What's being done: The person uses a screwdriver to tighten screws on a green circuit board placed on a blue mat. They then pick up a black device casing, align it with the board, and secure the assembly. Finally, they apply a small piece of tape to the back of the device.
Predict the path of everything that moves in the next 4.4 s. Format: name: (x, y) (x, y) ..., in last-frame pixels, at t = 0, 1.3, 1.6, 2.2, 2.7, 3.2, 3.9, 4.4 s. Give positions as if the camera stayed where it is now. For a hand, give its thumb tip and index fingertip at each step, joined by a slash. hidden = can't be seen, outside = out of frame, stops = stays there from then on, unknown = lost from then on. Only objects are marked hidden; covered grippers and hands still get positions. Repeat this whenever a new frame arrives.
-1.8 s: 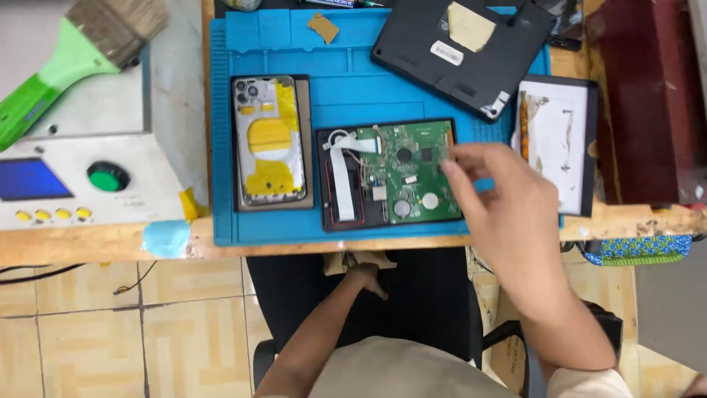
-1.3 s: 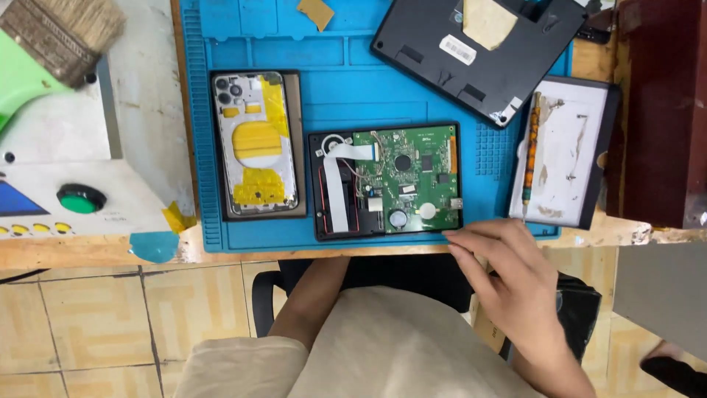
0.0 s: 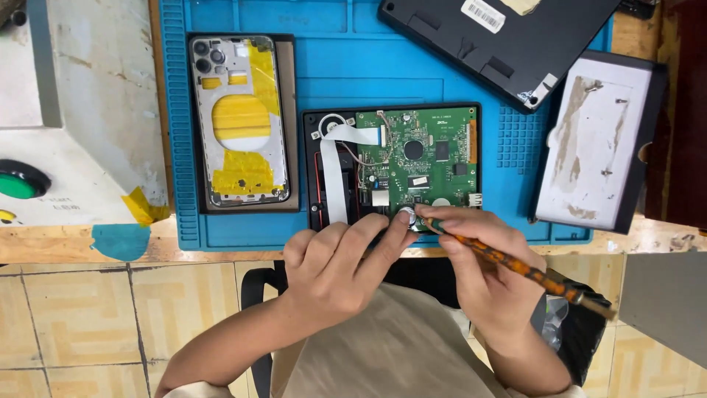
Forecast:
orange mottled pen-shaped tool: (511, 263) (500, 222) (512, 213) (498, 193) (494, 192) (519, 178) (505, 200) (503, 225)
left hand: (417, 236)/(405, 216) (402, 215)/(397, 202) (406, 211)/(397, 197) (413, 207)/(403, 195) (389, 205)/(400, 205) (405, 213)/(412, 215) (412, 221)/(415, 223) (413, 227)/(416, 222)
right hand: (453, 239)/(453, 226) (440, 218)/(437, 207) (466, 226)/(458, 212) (455, 214)/(442, 209) (452, 221)/(440, 213) (451, 228)/(445, 210) (455, 251)/(437, 215) (445, 269)/(431, 222)

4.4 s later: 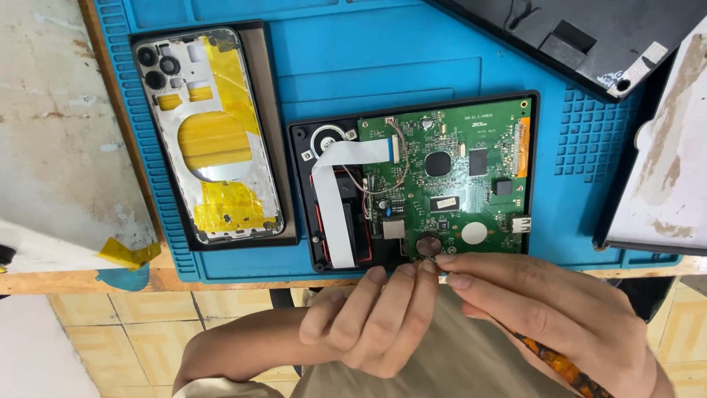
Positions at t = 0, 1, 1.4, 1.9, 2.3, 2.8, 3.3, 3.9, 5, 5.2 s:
black fingerprint terminal with exposed green circuit board: (415, 184) (415, 184) (415, 184) (415, 184) (415, 184) (415, 184) (415, 184) (415, 184) (407, 232) (417, 280)
orange mottled pen-shaped tool: (547, 354) (547, 372) (545, 365) (550, 370) (612, 347) (602, 330) (582, 318) outside outside outside
left hand: (421, 283)/(428, 267) (455, 285)/(443, 277) (458, 272)/(439, 286) (459, 269)/(445, 283) (460, 288)/(449, 308) (449, 291)/(440, 318) (446, 304)/(445, 331) (395, 328)/(430, 393) (449, 388)/(501, 347) outside
right hand: (464, 336)/(446, 277) (476, 320)/(470, 288) (484, 318)/(470, 288) (481, 321)/(468, 289) (495, 311)/(492, 274) (493, 300)/(490, 274) (537, 329)/(515, 314) outside outside outside/(443, 383)

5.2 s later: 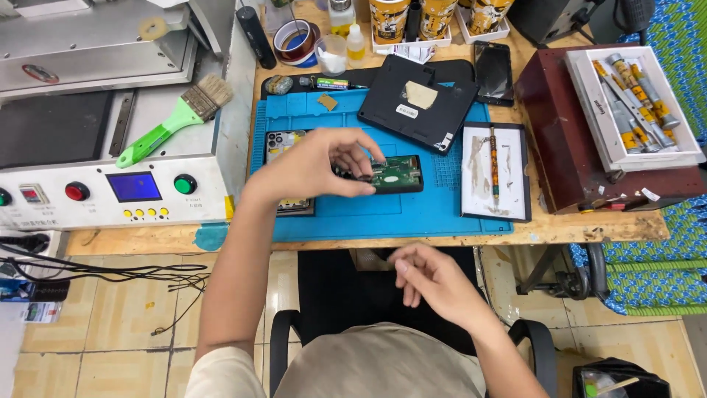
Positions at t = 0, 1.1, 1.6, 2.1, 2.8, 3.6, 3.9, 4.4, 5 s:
black fingerprint terminal with exposed green circuit board: (370, 174) (381, 151) (391, 160) (386, 158) (383, 148) (379, 199) (387, 208) stops
left hand: (373, 191)/(386, 157) (352, 175)/(342, 150) (364, 199)/(353, 180) (346, 191)/(346, 178) (327, 191)/(327, 167) (365, 219)/(379, 223) (388, 229)/(409, 227) (377, 236)/(381, 238) (363, 242)/(371, 244)
right hand: (400, 264)/(392, 260) (422, 143)/(418, 109) (416, 130)/(393, 100) (410, 110)/(395, 71) (394, 178)/(437, 137) (451, 195)/(408, 164) (443, 211)/(429, 205) (398, 245)/(398, 245) (382, 249)/(389, 239)

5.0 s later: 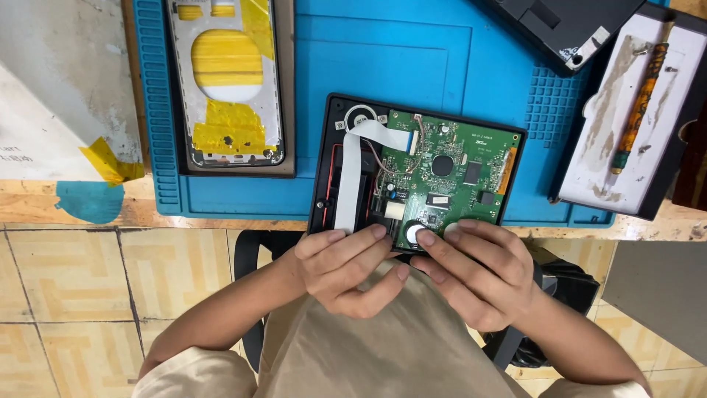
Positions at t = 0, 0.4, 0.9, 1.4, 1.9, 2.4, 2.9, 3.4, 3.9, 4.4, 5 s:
black fingerprint terminal with exposed green circuit board: (415, 177) (418, 176) (420, 175) (411, 169) (421, 155) stops
orange mottled pen-shaped tool: (641, 102) (641, 102) (641, 102) (641, 102) (641, 102) (632, 107) (602, 269) (557, 282) (551, 293) (550, 289) (541, 279)
silver coin cell battery: (416, 233) (418, 232) (420, 230) (425, 222) (431, 211) stops
left hand: (387, 266)/(401, 273) (389, 265)/(402, 272) (387, 268)/(406, 270) (437, 234)/(441, 239) (443, 233)/(445, 240) (431, 213)/(453, 226) (426, 211)/(447, 211) (424, 214)/(447, 213) (422, 219)/(450, 214) (452, 224)/(455, 221) (458, 228)/(458, 229)
right hand: (412, 262)/(433, 264) (412, 257)/(434, 268) (419, 258)/(438, 258) outside (631, 135)/(677, 108) (621, 146)/(661, 106) (551, 258)/(547, 245) (491, 255)/(507, 244) (479, 261)/(512, 247) (482, 259)/(502, 245) (474, 251)/(473, 238)

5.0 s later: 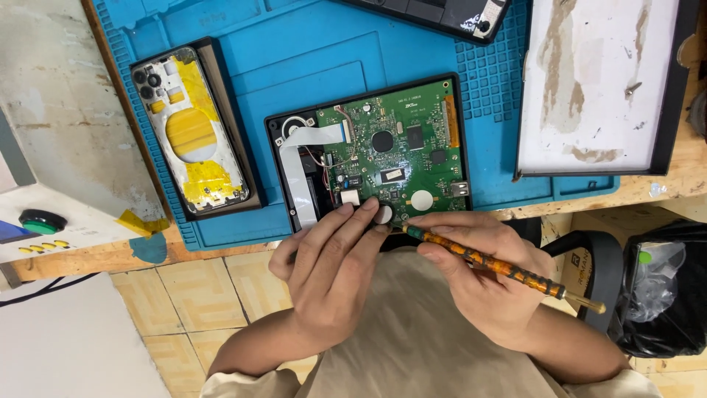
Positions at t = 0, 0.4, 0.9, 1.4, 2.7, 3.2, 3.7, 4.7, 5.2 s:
orange mottled pen-shaped tool: (499, 266) (510, 262) (518, 251) (447, 293) (422, 218) (458, 203) (405, 207) (397, 234) (412, 246)
silver coin cell battery: (382, 214) (369, 234) (348, 264) (401, 293) (391, 209) (416, 198) (384, 207) (380, 210) (390, 209)
left hand: (380, 230)/(384, 231) (369, 226)/(380, 214) (348, 286)/(334, 276) (374, 308)/(384, 289) (371, 235)/(349, 227) (377, 235)/(351, 217) (374, 227)/(353, 215) (374, 227)/(351, 221) (363, 211)/(358, 226)
right hand: (419, 247)/(422, 233) (433, 238)/(432, 231) (487, 274)/(452, 275) (408, 296)/(405, 289) (385, 211)/(386, 205) (411, 195)/(413, 189) (377, 203)/(381, 196) (387, 225)/(372, 203) (421, 228)/(382, 204)

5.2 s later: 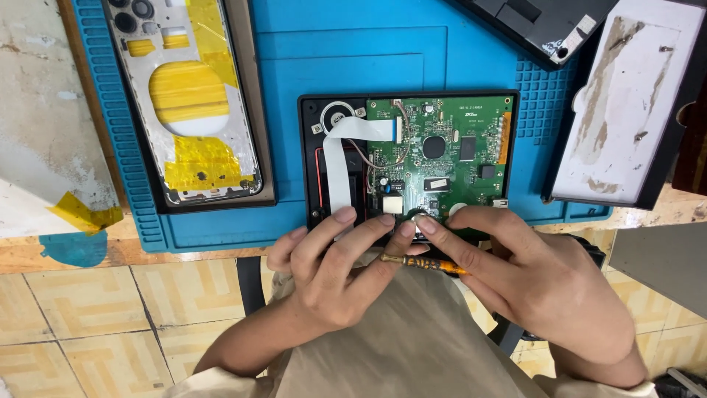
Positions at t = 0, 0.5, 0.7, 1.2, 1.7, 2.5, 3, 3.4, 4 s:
black fingerprint terminal with exposed green circuit board: (408, 168) (408, 168) (408, 168) (408, 168) (408, 168) (408, 168) (408, 168) (408, 168) (425, 183)
orange mottled pen-shaped tool: (451, 266) (449, 267) (467, 273) (619, 276) outside outside stops
left hand: (414, 228)/(402, 243) (423, 244)/(401, 239) (430, 250)/(409, 235) (441, 264)/(437, 255) (439, 285)/(440, 283) (430, 283)/(425, 278) (414, 265)/(433, 262) (424, 267)/(430, 262) (479, 309)/(496, 277)
right hand: (461, 248)/(427, 221) (465, 238)/(429, 222) (479, 256)/(442, 231) (622, 300)/(621, 262) unknown

